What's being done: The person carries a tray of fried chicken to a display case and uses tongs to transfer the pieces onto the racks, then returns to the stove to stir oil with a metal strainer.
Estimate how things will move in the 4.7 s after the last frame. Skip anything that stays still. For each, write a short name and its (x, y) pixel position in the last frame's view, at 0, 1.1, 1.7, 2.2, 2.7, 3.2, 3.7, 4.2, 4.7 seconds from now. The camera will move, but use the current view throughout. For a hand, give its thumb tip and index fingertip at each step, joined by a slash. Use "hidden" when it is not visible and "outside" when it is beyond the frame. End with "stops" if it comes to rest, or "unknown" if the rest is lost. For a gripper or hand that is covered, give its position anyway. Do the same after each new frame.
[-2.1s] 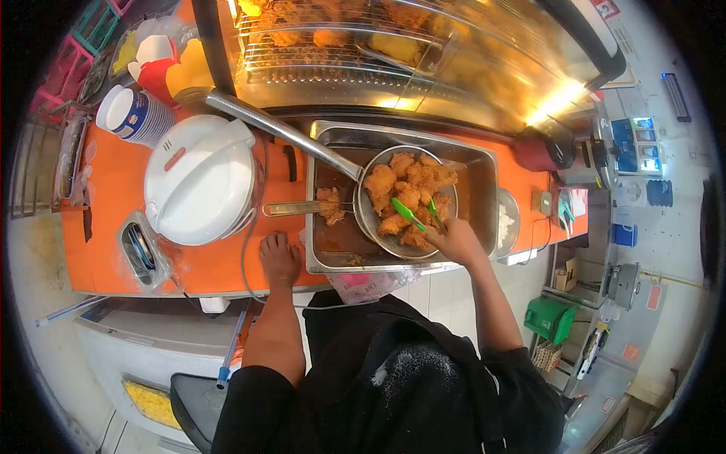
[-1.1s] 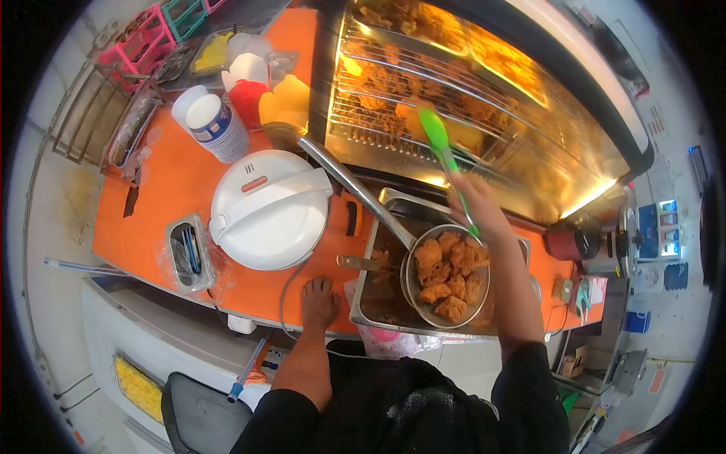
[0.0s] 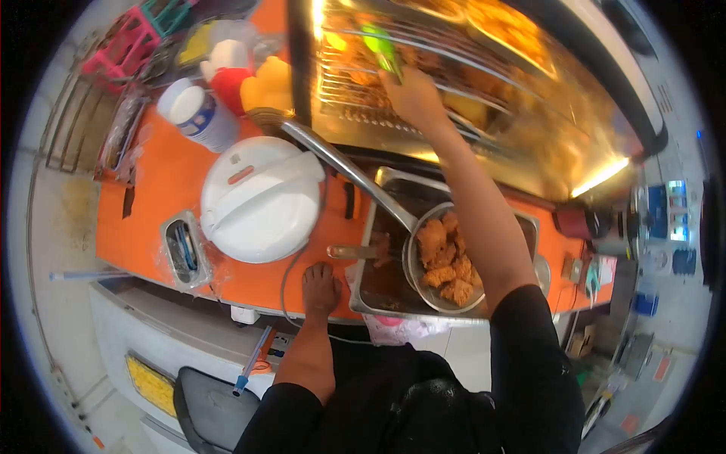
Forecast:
green-tipped tongs: (386, 54) (481, 311) (460, 207) (419, 91) (427, 89) (453, 269) (437, 264) (460, 272) (441, 247)
fried chicken piece: (457, 293) (461, 293) (430, 157) (401, 69) (415, 69) hidden hidden hidden hidden
fried chicken piece: (431, 236) (431, 236) (431, 236) (431, 236) (431, 236) (431, 236) (431, 236) (431, 236) (445, 221)
right hand: (379, 69)/(392, 74) (498, 328)/(498, 327) (472, 225)/(469, 239) (421, 87)/(407, 101) (428, 88)/(411, 98) (455, 286)/(461, 294) (432, 278)/(441, 288) (456, 291)/(464, 299) (432, 259)/(448, 271)

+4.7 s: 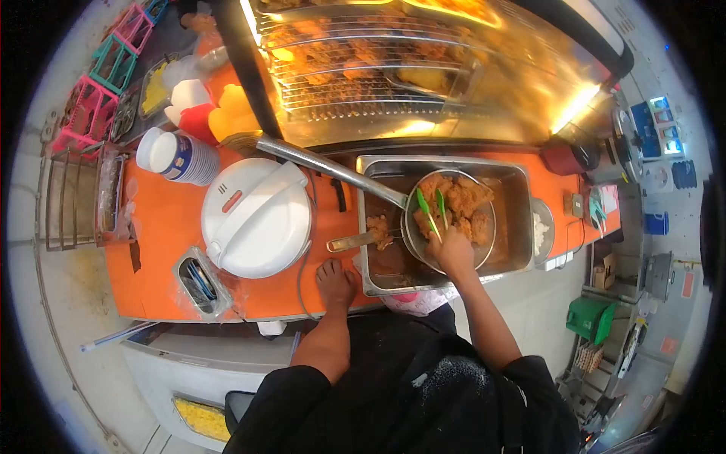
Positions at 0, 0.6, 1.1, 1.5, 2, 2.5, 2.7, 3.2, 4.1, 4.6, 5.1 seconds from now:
green-tipped tongs: (434, 216) (379, 137) (355, 70) (430, 146) (475, 223) (494, 236) (493, 221) (427, 72) (504, 222) (506, 224) (389, 55)
fried chicken piece: (432, 190) (348, 105) (341, 62) hidden hidden hidden hidden hidden hidden hidden hidden
fried chicken piece: (475, 194) (475, 194) (475, 194) (475, 194) (475, 194) (472, 190) (476, 167) (413, 53) hidden hidden hidden
fried chicken piece: hidden hidden hidden hidden hidden hidden hidden hidden (475, 196) (486, 189) (369, 44)
right hand: (429, 229)/(448, 236) (388, 150)/(384, 163) (350, 82)/(366, 99) (436, 170)/(448, 166) (477, 237)/(484, 252) (503, 250)/(488, 259) (511, 238)/(486, 247) (429, 81)/(422, 102) (512, 230)/(512, 248) (512, 235)/(503, 245) (391, 66)/(389, 87)

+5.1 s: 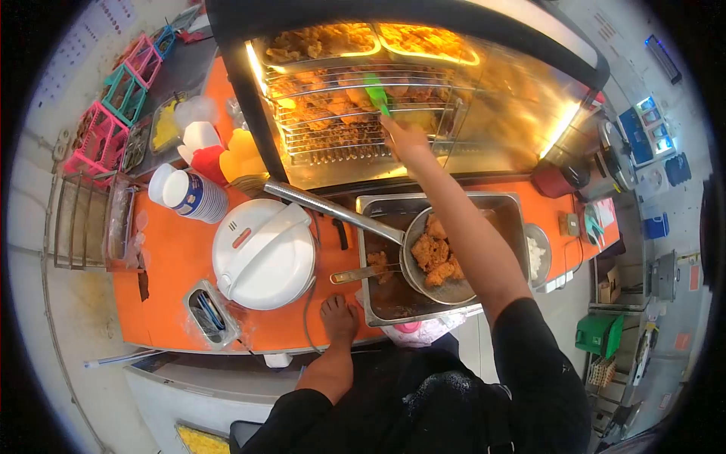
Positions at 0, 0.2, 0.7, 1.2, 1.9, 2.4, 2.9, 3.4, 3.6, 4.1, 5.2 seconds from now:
green-tipped tongs: (380, 102) (374, 98) (499, 273) (496, 279) (496, 259) (378, 137) (319, 143) (440, 202) (467, 262) (432, 261) (334, 150)
fried chicken piece: (477, 256) (477, 256) (477, 256) (477, 256) (474, 226) (344, 107) (302, 132) stops
fried chicken piece: (429, 251) (429, 251) (429, 251) (429, 251) (429, 251) (429, 251) (429, 251) (429, 251) (429, 251) (428, 249) (319, 131)
right hand: (382, 112)/(381, 131) (370, 106)/(387, 122) (508, 287)/(517, 283) (502, 295)/(509, 291) (505, 284)/(505, 270) (395, 156)/(395, 169) (335, 154)/(332, 161) (453, 223)/(457, 220) (480, 279)/(489, 273) (438, 280)/(448, 276) (344, 146)/(330, 158)

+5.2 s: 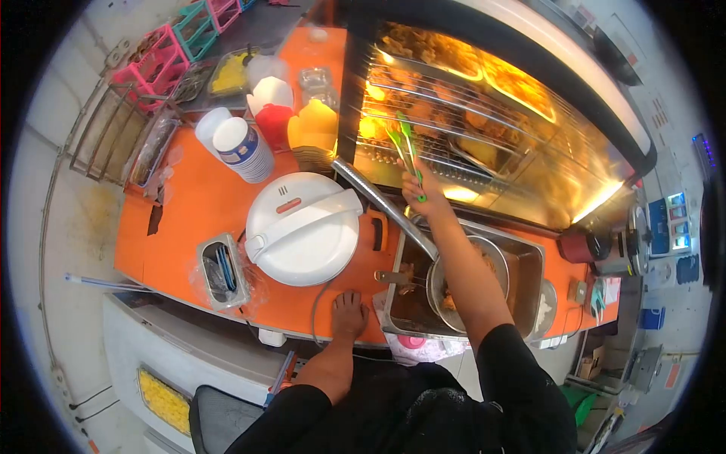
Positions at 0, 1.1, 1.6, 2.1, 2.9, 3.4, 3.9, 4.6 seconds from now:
green-tipped tongs: (407, 153) (474, 320) (476, 329) (451, 205) (475, 227) (437, 191) (441, 167) (499, 288)
fried chicken piece: hidden (470, 302) (471, 312) (443, 179) (436, 172) (417, 172) (425, 143) (425, 143)
right hand: (417, 153)/(400, 160) (478, 335)/(478, 349) (480, 348)/(476, 352) (462, 223)/(450, 232) (481, 241)/(474, 251) (447, 209)/(446, 219) (443, 183)/(457, 181) (509, 297)/(502, 307)

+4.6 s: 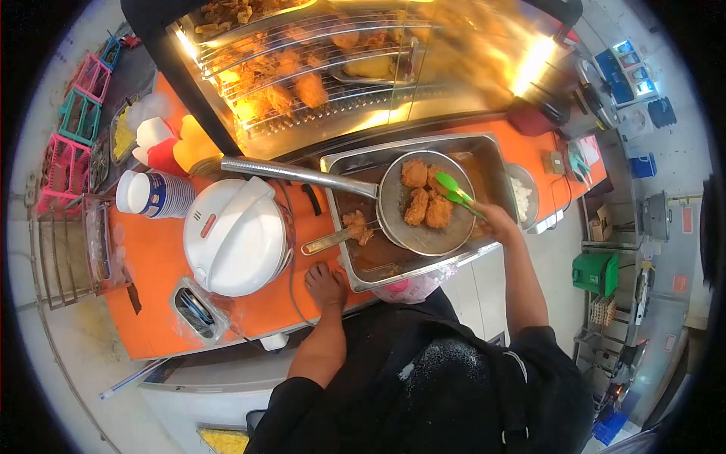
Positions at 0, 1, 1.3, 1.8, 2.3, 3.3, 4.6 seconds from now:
green-tipped tongs: (458, 195) (298, 82) (315, 90) (444, 176) (458, 232) (262, 82) (434, 194)
fried chicken piece: (438, 179) (276, 73) (280, 71) hidden hidden hidden hidden
fried chicken piece: (439, 212) (439, 212) (439, 212) (439, 212) (436, 221) (262, 79) hidden
right hand: (473, 201)/(471, 213) (309, 96)/(312, 106) (317, 107)/(330, 106) (458, 196)/(468, 187) (470, 247)/(476, 246) (258, 102)/(261, 114) (444, 211)/(459, 203)

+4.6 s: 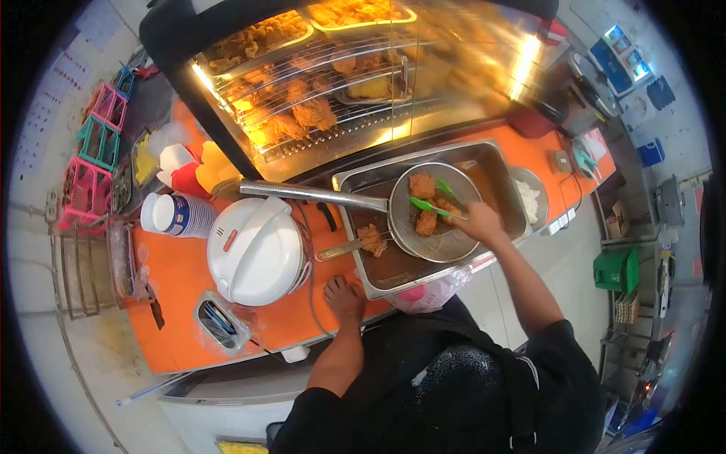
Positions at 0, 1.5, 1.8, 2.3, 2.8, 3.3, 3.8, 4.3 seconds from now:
green-tipped tongs: (440, 202) (344, 115) (360, 128) (354, 117) (358, 133) (461, 227) (449, 231) (460, 224)
fried chicken piece: (422, 185) (342, 107) (341, 119) (332, 101) hidden hidden hidden hidden
fried chicken piece: (427, 220) (427, 220) (427, 220) (427, 220) (427, 220) (427, 220) (425, 207) (425, 195)
right hand: (450, 217)/(465, 209) (347, 124)/(372, 129) (366, 129)/(368, 145) (363, 107)/(349, 125) (383, 129)/(351, 140) (475, 239)/(486, 242) (462, 248)/(469, 250) (480, 241)/(486, 254)

